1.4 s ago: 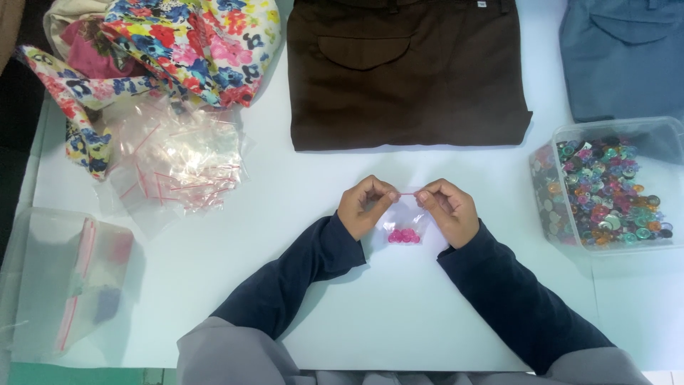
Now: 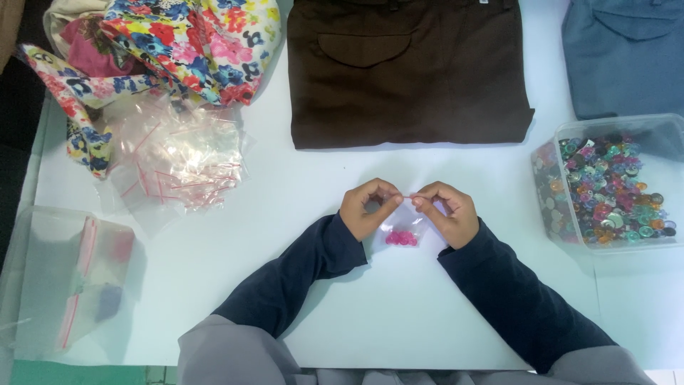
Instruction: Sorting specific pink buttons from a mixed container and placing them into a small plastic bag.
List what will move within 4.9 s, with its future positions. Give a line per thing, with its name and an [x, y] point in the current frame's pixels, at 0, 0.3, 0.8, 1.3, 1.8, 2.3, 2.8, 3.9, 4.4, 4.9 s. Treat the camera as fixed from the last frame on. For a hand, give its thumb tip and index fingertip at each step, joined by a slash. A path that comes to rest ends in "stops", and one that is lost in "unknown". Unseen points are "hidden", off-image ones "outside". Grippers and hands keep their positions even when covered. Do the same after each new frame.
small zip bag of pink buttons: [403, 222] [406, 217] [409, 213] [417, 184] [409, 180] [407, 184] [353, 203] outside [1, 322] outside
left hand: [402, 199]/[400, 194] [397, 192]/[396, 194] [395, 190]/[396, 189] [408, 206]/[407, 192] [406, 208]/[395, 177] [404, 203]/[399, 191] [370, 214]/[368, 205] outside [9, 323]/outside [22, 313]/[17, 316]
right hand: [413, 199]/[413, 201] [427, 191]/[420, 197] [430, 189]/[422, 188] [427, 188]/[423, 189] [412, 199]/[414, 193] [408, 198]/[406, 195] [366, 217]/[367, 216] outside [39, 338]/[28, 316] [76, 310]/[64, 304]

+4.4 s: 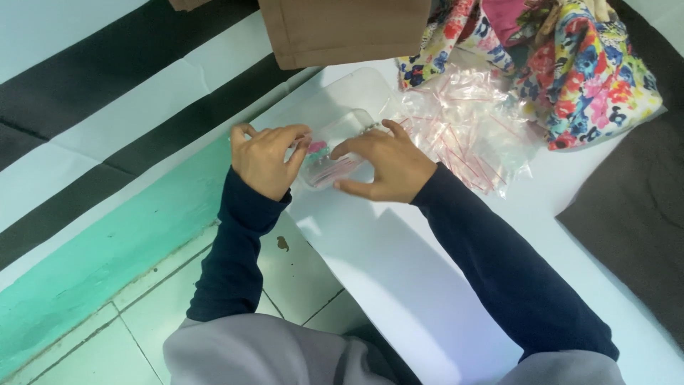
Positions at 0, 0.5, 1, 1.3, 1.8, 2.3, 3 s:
left hand: [305, 143]/[307, 133] [328, 150]/[316, 145] [375, 127]/[335, 140] [370, 124]/[336, 147] [358, 114]/[328, 143] [361, 137]/[326, 149] [343, 190]/[331, 165]
right hand: [338, 185]/[336, 159] [350, 182]/[340, 167] [350, 186]/[341, 166] [354, 185]/[341, 158] [352, 187]/[335, 157] [348, 186]/[336, 137] [352, 186]/[339, 145]

